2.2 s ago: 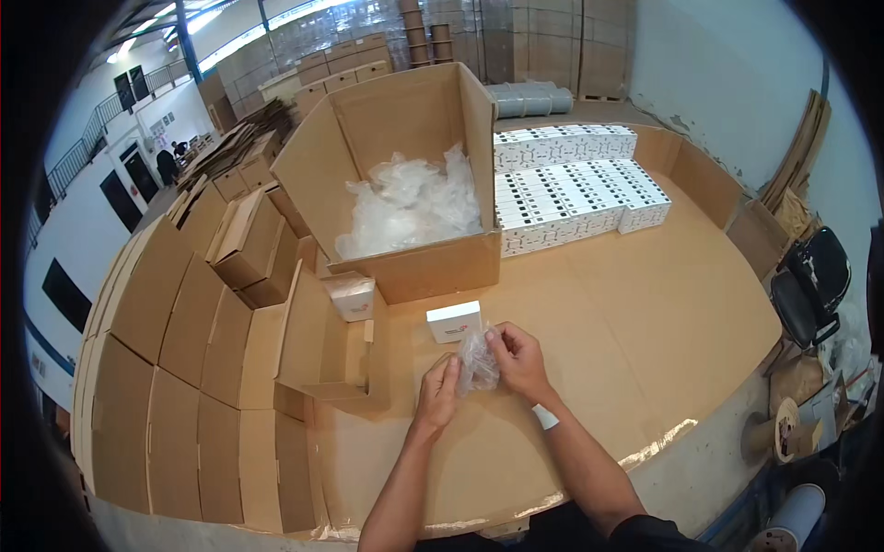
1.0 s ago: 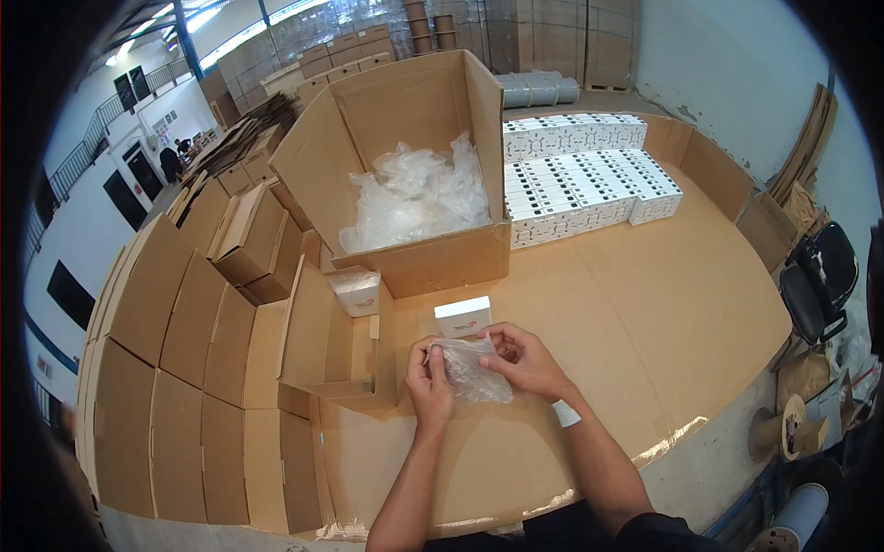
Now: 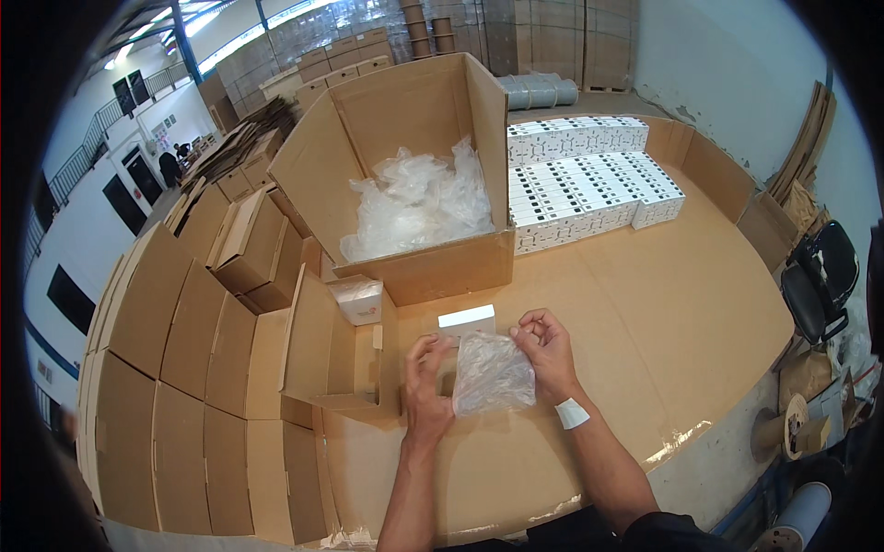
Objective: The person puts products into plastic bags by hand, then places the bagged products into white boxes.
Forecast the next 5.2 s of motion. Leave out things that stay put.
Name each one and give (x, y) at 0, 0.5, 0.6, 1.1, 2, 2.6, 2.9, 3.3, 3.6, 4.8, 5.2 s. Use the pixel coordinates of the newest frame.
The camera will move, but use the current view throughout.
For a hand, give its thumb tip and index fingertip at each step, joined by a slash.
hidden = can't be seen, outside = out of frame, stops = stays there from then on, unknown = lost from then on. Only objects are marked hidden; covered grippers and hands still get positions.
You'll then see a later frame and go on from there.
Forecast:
clear plastic bag: (492, 373) (481, 361) (486, 366) (480, 350) (472, 370) (466, 371) (486, 381) (484, 384) (478, 382) (470, 369) (469, 367)
small white box with red logo: (467, 324) (467, 324) (467, 324) (467, 324) (467, 324) (467, 324) (467, 324) (467, 324) (467, 324) (468, 327) (491, 288)
left hand: (453, 367)/(445, 339) (473, 367)/(473, 367) (480, 373)/(477, 375) (477, 372)/(474, 372) (435, 357)/(440, 353) (464, 359)/(443, 350) (489, 377)/(465, 356) (492, 376)/(469, 355) (483, 372)/(459, 352) stops
right hand: (515, 330)/(525, 323) (496, 350)/(491, 337) (497, 349)/(494, 342) (528, 315)/(524, 318) (502, 335)/(500, 334) (489, 344)/(489, 358) (527, 316)/(520, 318) (495, 353)/(497, 342) (498, 360)/(497, 350) (489, 332)/(484, 309) (519, 305)/(527, 293)

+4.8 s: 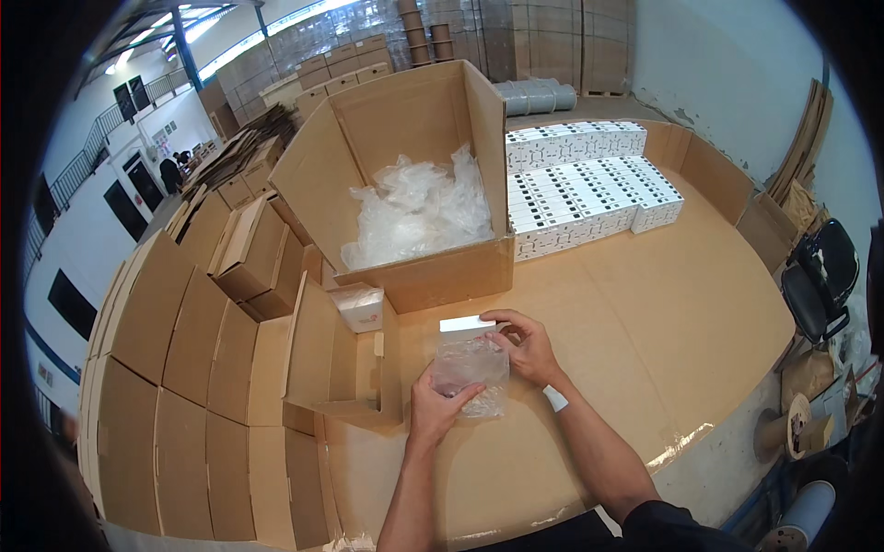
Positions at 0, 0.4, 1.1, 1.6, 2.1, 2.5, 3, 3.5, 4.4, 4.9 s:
small white box with red logo: (468, 334) (492, 296) (485, 329) (478, 348) (463, 347) (467, 363) (468, 374) (464, 367) stops
left hand: (487, 385)/(468, 360) (484, 384)/(465, 364) (484, 384)/(465, 365) (479, 376)/(467, 359) (443, 358)/(455, 356) (433, 356)/(448, 348) (429, 356)/(448, 349) (418, 354)/(440, 345) (455, 360)/(459, 358) (452, 353)/(439, 350)
right hand: (490, 339)/(485, 316) (519, 312)/(527, 300) (519, 324)/(527, 315) (504, 335)/(506, 322) (485, 368)/(481, 317) (490, 359)/(483, 336) (490, 359)/(484, 354) (488, 352)/(486, 317) (489, 358)/(485, 356) (493, 357)/(486, 343)

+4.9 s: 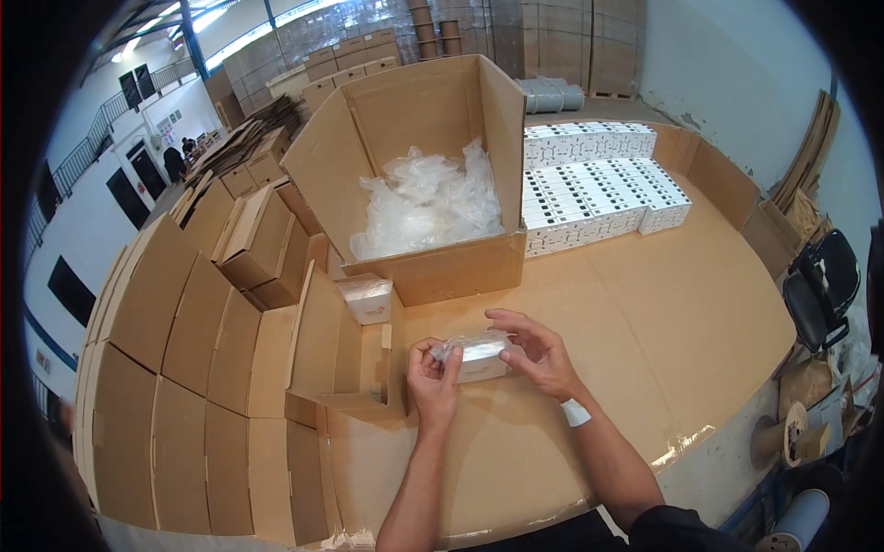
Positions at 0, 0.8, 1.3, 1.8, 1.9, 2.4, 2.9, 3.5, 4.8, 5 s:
clear plastic bag: (475, 357) (470, 361) (480, 359) (475, 362) (474, 363) (413, 295) (363, 291) (364, 304) stops
small white box with red logo: (478, 359) (475, 361) (482, 359) (477, 363) (475, 363) (416, 295) (366, 290) (366, 306) stops
left hand: (460, 348)/(446, 345) (460, 352)/(436, 345) (480, 366)/(477, 355) (473, 367)/(459, 345) (474, 369)/(457, 344) (475, 452)/(448, 422) (476, 449)/(454, 422) (476, 446)/(455, 419) (487, 405)/(469, 383) (484, 387)/(469, 368)
right hand: (503, 353)/(496, 339) (496, 362)/(491, 345) (497, 362)/(492, 346) (500, 365)/(489, 328) (501, 365)/(488, 329) (459, 298)/(452, 274) (407, 283)/(389, 270) (391, 295)/(375, 289) (472, 317)/(463, 311) (534, 268)/(529, 264)

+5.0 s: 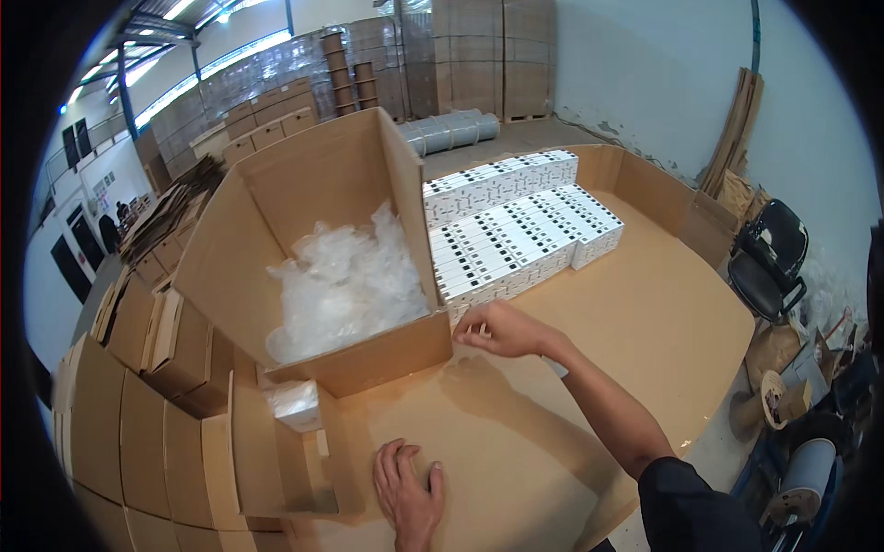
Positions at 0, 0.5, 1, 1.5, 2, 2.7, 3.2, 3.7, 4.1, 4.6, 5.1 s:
small white box with red logo: hidden hidden (430, 204) (441, 226) (503, 330) (408, 409) (418, 415) stops
left hand: (439, 467)/(419, 452) (434, 450)/(415, 434) (434, 448)/(416, 434) (430, 448)/(415, 436) (429, 441)/(415, 426) (391, 422)/(384, 407) (406, 430)/(389, 409) (404, 426)/(369, 409) (384, 297)/(378, 285) (370, 307)/(369, 287) (364, 302)/(365, 275)
right hand: (466, 339)/(460, 335) (442, 230)/(434, 202) (446, 219)/(432, 203) (464, 234)/(453, 220) (513, 339)/(512, 318) (445, 416)/(435, 403) (450, 416)/(449, 381) (462, 415)/(447, 376) (469, 406)/(459, 370) (461, 412)/(452, 381) (458, 414)/(449, 386)

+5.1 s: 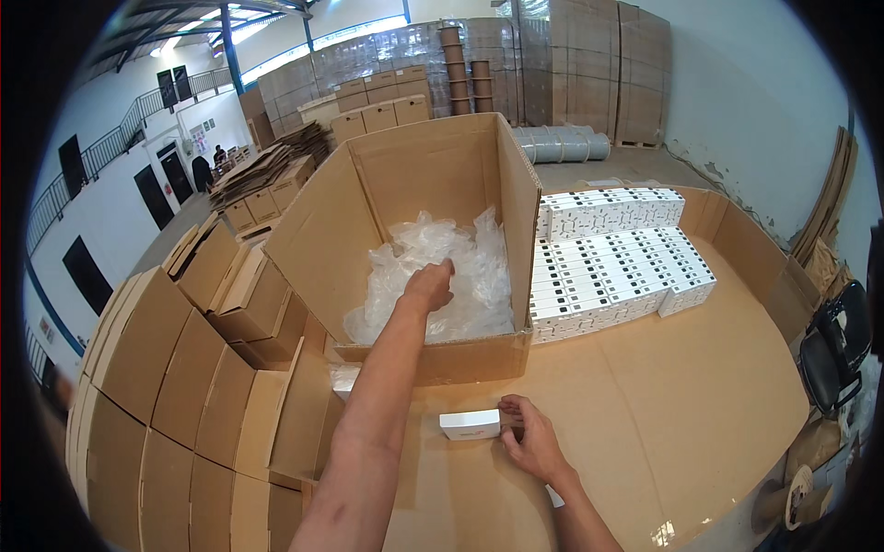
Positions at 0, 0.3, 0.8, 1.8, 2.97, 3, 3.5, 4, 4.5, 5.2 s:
clear plastic bag: hidden hidden hidden (447, 267) (487, 445) (486, 445) (491, 456) (478, 454) (486, 464) (475, 465)
left hand: (451, 298)/(457, 271) (451, 298)/(459, 269) (463, 299)/(460, 285) (456, 255)/(450, 254) (477, 447)/(467, 443) (480, 448)/(470, 443) (466, 440)/(459, 444) (458, 438)/(456, 440) (468, 443)/(467, 441) (456, 440)/(455, 433)
right hand: (511, 430)/(512, 400) (512, 429)/(512, 401) (514, 430)/(513, 403) (511, 429)/(509, 405) (505, 455)/(510, 436) (503, 456)/(507, 439) (526, 431)/(535, 427) (501, 457)/(505, 443) (518, 439)/(513, 439) (512, 454)/(522, 452)

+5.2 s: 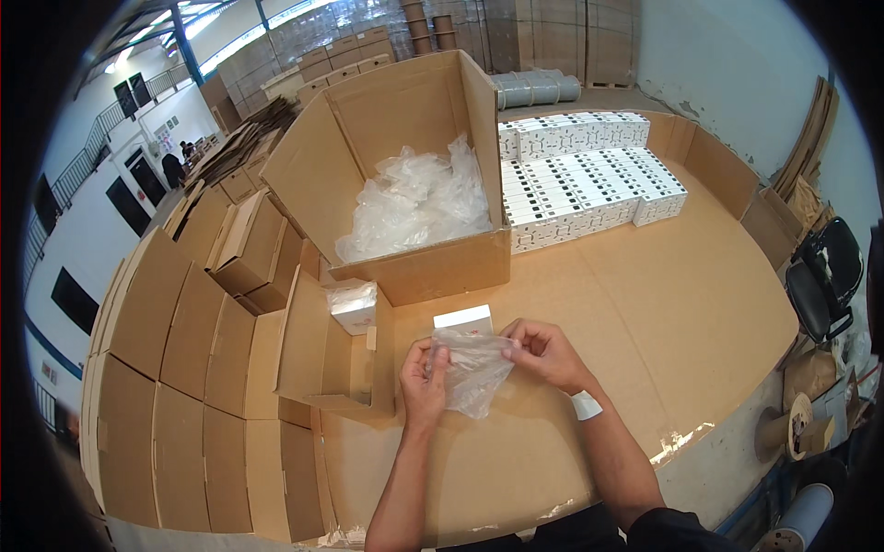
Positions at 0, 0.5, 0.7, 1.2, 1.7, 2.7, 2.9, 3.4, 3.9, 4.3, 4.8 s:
clear plastic bag: (472, 371) (449, 361) (453, 361) (482, 363) (475, 370) (490, 376) (489, 377) (487, 384) (476, 371) (476, 355) (474, 355)
left hand: (451, 350)/(449, 344) (420, 347)/(416, 341) (419, 346)/(417, 343) (448, 351)/(444, 357) (443, 348)/(447, 352) (493, 366)/(470, 349) (492, 366)/(468, 349) (494, 370)/(470, 350) (502, 378)/(492, 359) (491, 374)/(476, 353) (488, 373)/(472, 354)
right hand: (505, 353)/(516, 352) (485, 388)/(498, 395) (497, 393)/(518, 398) (512, 325)/(505, 342) (510, 332)/(510, 341) (501, 351)/(501, 337) (501, 353)/(501, 343) (501, 363)/(499, 355) (483, 367)/(479, 358) (515, 315)/(511, 297) (492, 328)/(485, 308)

